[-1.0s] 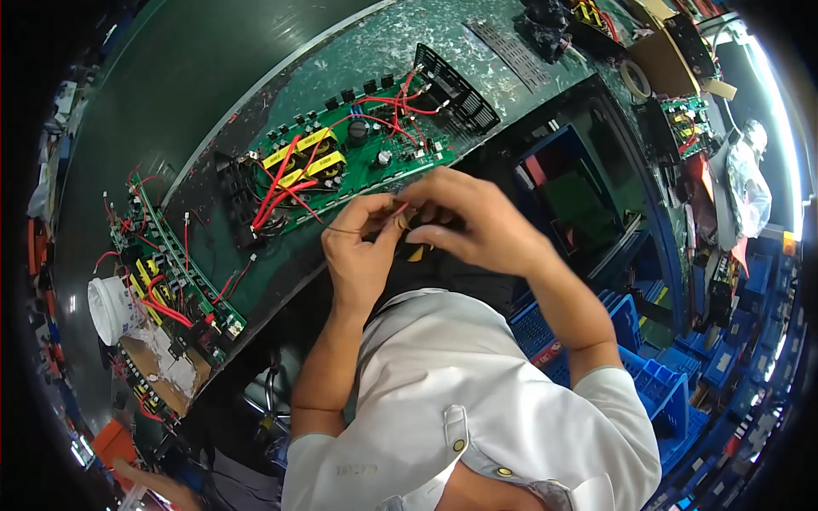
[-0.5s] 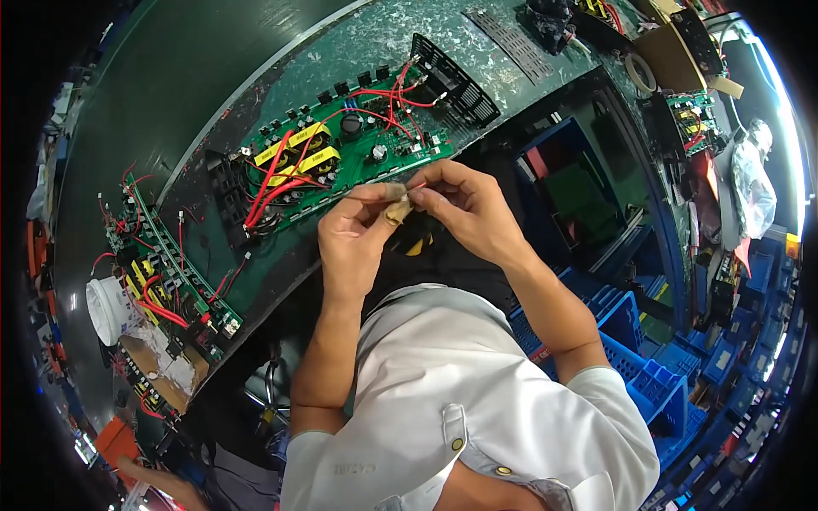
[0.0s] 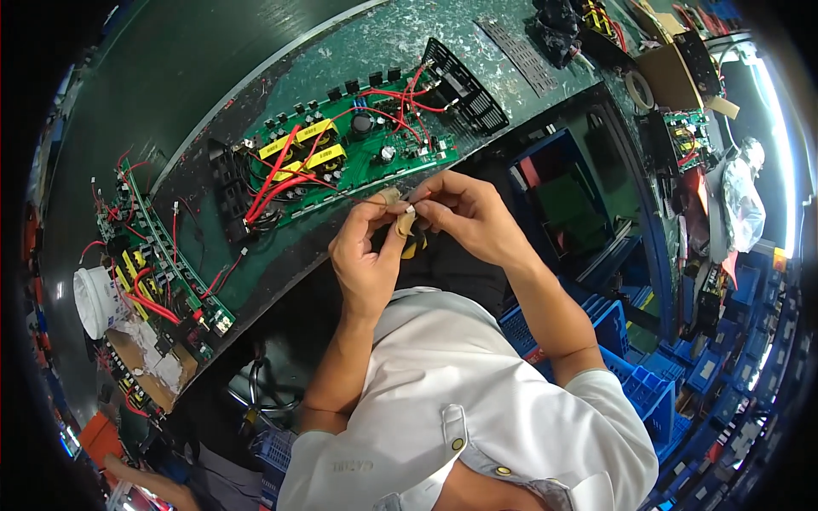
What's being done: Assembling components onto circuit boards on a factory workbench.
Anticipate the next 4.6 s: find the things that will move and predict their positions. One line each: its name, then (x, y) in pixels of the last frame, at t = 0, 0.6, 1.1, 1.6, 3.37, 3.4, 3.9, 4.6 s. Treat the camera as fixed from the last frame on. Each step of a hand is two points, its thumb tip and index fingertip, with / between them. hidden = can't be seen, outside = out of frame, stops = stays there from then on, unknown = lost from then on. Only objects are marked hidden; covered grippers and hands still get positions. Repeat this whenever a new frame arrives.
green circuit board with yellow transformers and black end panels: (350, 144) (350, 144) (350, 144) (350, 144) (361, 130) (357, 131) (435, 111) (435, 111)
glue tube wrapped in dark stained cloth: (559, 31) (559, 31) (559, 31) (559, 31) (559, 31) (552, 19) (549, 14) (528, 60)
left hand: (405, 220)/(388, 195) (406, 218)/(393, 196) (399, 216)/(386, 187) (410, 208)/(393, 181) (374, 188)/(389, 141) (373, 187)/(388, 140) (397, 157)/(393, 97) (513, 62)/(523, 60)
right hand: (418, 210)/(412, 208) (425, 150)/(432, 143) (424, 151)/(433, 149) (434, 201)/(429, 192) (549, 43)/(559, 44) (561, 31)/(573, 36) (556, 33)/(565, 41) (565, 109)/(544, 116)

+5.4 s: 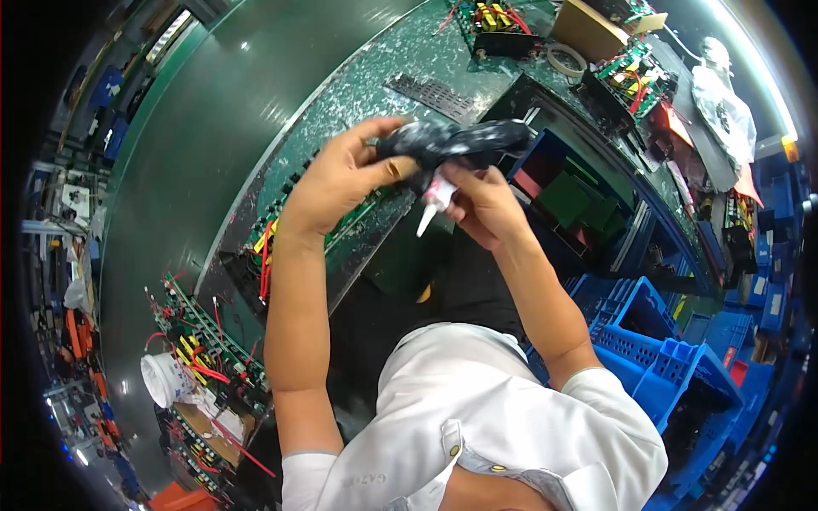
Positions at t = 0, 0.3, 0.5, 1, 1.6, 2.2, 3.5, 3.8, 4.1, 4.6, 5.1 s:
green circuit board with yellow transformers and black end panels: (297, 204) (297, 204) (297, 204) (294, 219) (313, 215) stops
glue tube wrapped in dark stained cloth: (450, 151) (482, 162) (455, 195) (431, 181) (430, 189) (430, 188) (441, 176) (469, 47) (390, 55) stops
black slotted panel: (431, 97) (431, 97) (431, 97) (431, 97) (431, 97) (431, 97) (431, 97) (431, 97) (431, 97) (427, 91) (286, 84)
left hand: (411, 166)/(414, 135) (359, 217)/(356, 188) (350, 209)/(353, 180) (374, 139)/(372, 126) (339, 199)/(340, 185) (342, 198)/(342, 185) (343, 198)/(344, 185) (340, 206)/(339, 193) (261, 214)/(252, 204) (317, 228)/(298, 206) (319, 234)/(289, 206)
right hand: (446, 166)/(438, 170) (475, 182)/(474, 171) (445, 215)/(440, 198) (421, 202)/(419, 189) (419, 211)/(427, 187) (428, 210)/(433, 186) (437, 193)/(431, 182) (484, 70)/(484, 71) (464, 39)/(468, 30) (437, 104)/(453, 92) (296, 91)/(295, 78)

